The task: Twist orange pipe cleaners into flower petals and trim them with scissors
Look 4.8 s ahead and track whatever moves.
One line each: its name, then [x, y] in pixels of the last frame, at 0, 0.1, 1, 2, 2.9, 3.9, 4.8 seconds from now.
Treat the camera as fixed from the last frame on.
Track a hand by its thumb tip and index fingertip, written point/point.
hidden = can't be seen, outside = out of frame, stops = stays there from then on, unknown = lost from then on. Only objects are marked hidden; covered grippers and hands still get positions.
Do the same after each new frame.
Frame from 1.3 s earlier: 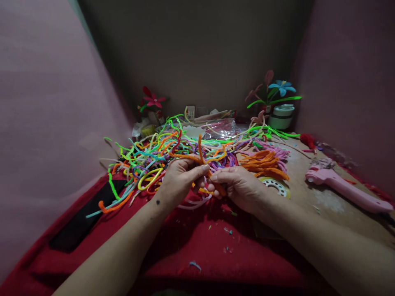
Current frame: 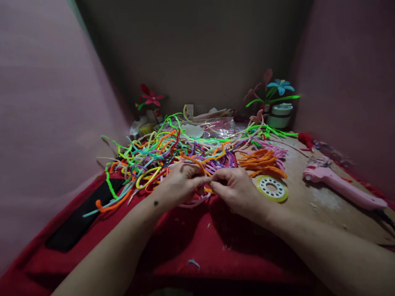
orange pipe cleaner petal: [207, 178] [206, 179] [208, 175] [208, 176] [207, 168] [208, 175] [209, 173]
left hand: [212, 179]/[207, 191] [211, 181]/[203, 197] [211, 170]/[214, 172] [210, 176]/[209, 180] [211, 170]/[204, 180] [212, 177]/[205, 184] [211, 176]/[208, 180]
right hand: [211, 183]/[214, 193] [210, 186]/[211, 195] [212, 175]/[214, 180] [212, 179]/[216, 182] [210, 176]/[209, 181] [211, 177]/[209, 183] [209, 177]/[208, 190]

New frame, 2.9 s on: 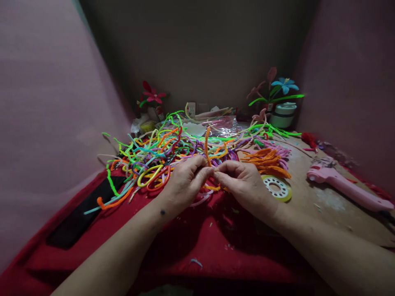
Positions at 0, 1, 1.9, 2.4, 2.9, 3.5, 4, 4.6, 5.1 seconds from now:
left hand: [214, 169]/[207, 178] [215, 176]/[208, 183] [214, 174]/[210, 179] [213, 177]/[208, 181] [215, 176]/[213, 175] [214, 176]/[211, 177] [215, 176]/[213, 178] stops
right hand: [213, 174]/[212, 180] [214, 175]/[212, 182] [212, 176]/[211, 188] [209, 177]/[210, 185] [210, 176]/[216, 187] stops

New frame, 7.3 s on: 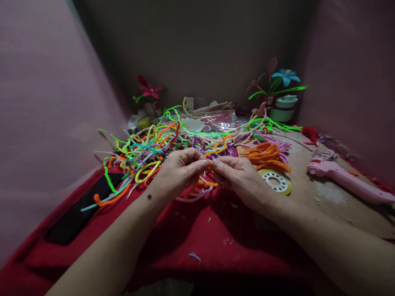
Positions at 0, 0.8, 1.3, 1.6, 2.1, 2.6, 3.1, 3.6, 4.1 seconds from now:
orange pipe cleaner petal: [210, 165] [210, 168] [211, 167] [223, 156] [212, 165] [211, 177] [211, 178] [210, 172] [209, 170]
left hand: [211, 162]/[205, 169] [210, 160]/[207, 163] [213, 161]/[210, 164] [217, 164]/[213, 160] [210, 156]/[213, 160] [216, 165]/[210, 171] [216, 166]/[211, 171] [212, 161]/[208, 168] [211, 164]/[207, 170]
right hand: [212, 162]/[219, 179] [208, 168]/[206, 178] [206, 171]/[208, 182] [222, 150]/[218, 152] [208, 165]/[214, 174] [211, 174]/[208, 185] [211, 174]/[208, 184] [207, 173]/[202, 186] [207, 172]/[209, 184]

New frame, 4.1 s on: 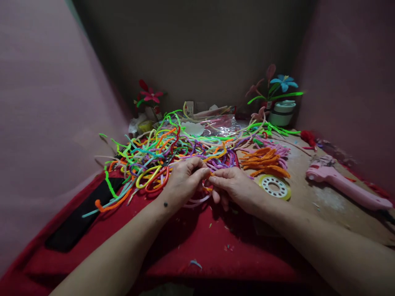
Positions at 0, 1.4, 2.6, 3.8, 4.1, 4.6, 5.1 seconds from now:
orange pipe cleaner petal: [210, 176] [208, 177] [213, 169] [218, 172] [218, 172] [221, 168] [225, 168]
left hand: [212, 170]/[208, 175] [209, 167]/[205, 174] [217, 175]/[215, 187] [219, 180]/[214, 190] [220, 181]/[214, 191] [219, 181]/[216, 193] [214, 177]/[222, 171]
right hand: [208, 178]/[210, 190] [207, 175]/[206, 183] [212, 166]/[213, 171] [214, 166]/[217, 171] [216, 162]/[219, 167] [223, 156]/[226, 158] [226, 157]/[229, 157]

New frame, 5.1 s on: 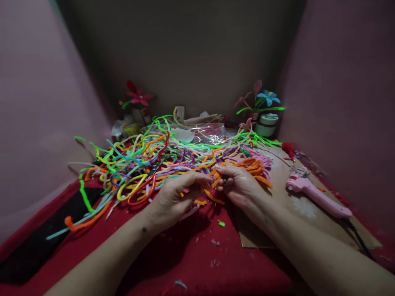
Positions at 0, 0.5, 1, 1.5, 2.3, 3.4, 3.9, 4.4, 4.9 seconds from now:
orange pipe cleaner petal: [214, 181] [215, 181] [213, 188] [205, 192] [208, 193] [211, 192] [208, 192] [205, 187] [211, 187]
left hand: [203, 191]/[212, 185] [211, 201]/[224, 203] [208, 196]/[219, 198] [203, 192]/[214, 194] [199, 199]/[203, 198] [201, 202]/[214, 195] [207, 196]/[206, 170] [213, 195]/[208, 183] [210, 194]/[208, 190]
right hand: [216, 169]/[219, 169] [210, 174]/[214, 177] [208, 175]/[211, 180] [206, 186]/[206, 187] [210, 195]/[208, 198] [212, 193]/[211, 193] [209, 189]/[208, 187] [208, 179]/[206, 181] [209, 176]/[212, 179]

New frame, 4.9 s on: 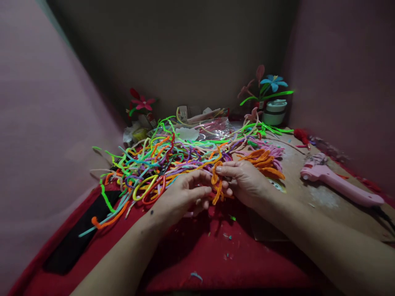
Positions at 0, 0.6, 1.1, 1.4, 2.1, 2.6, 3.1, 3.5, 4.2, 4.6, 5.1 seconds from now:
orange pipe cleaner petal: [217, 183] [217, 183] [217, 183] [208, 178] [205, 175] [206, 176] [210, 174] [213, 183] [212, 184] [210, 184] [211, 181]
left hand: [216, 189]/[214, 186] [216, 186]/[213, 183] [214, 184]/[213, 185] [207, 177]/[205, 183] [206, 181]/[204, 180] [206, 182]/[208, 179] [208, 183]/[213, 183] [214, 189]/[215, 193] [208, 186]/[207, 192] [203, 179]/[207, 184] [209, 184]/[207, 193]
right hand: [214, 171]/[218, 174] [216, 166]/[219, 177] [214, 166]/[218, 177] [210, 171]/[215, 183] [209, 172]/[213, 173] [208, 181]/[210, 184] [205, 180]/[209, 183] [210, 172]/[214, 177] [214, 168]/[220, 171] [211, 171]/[217, 177] [213, 168]/[213, 177]

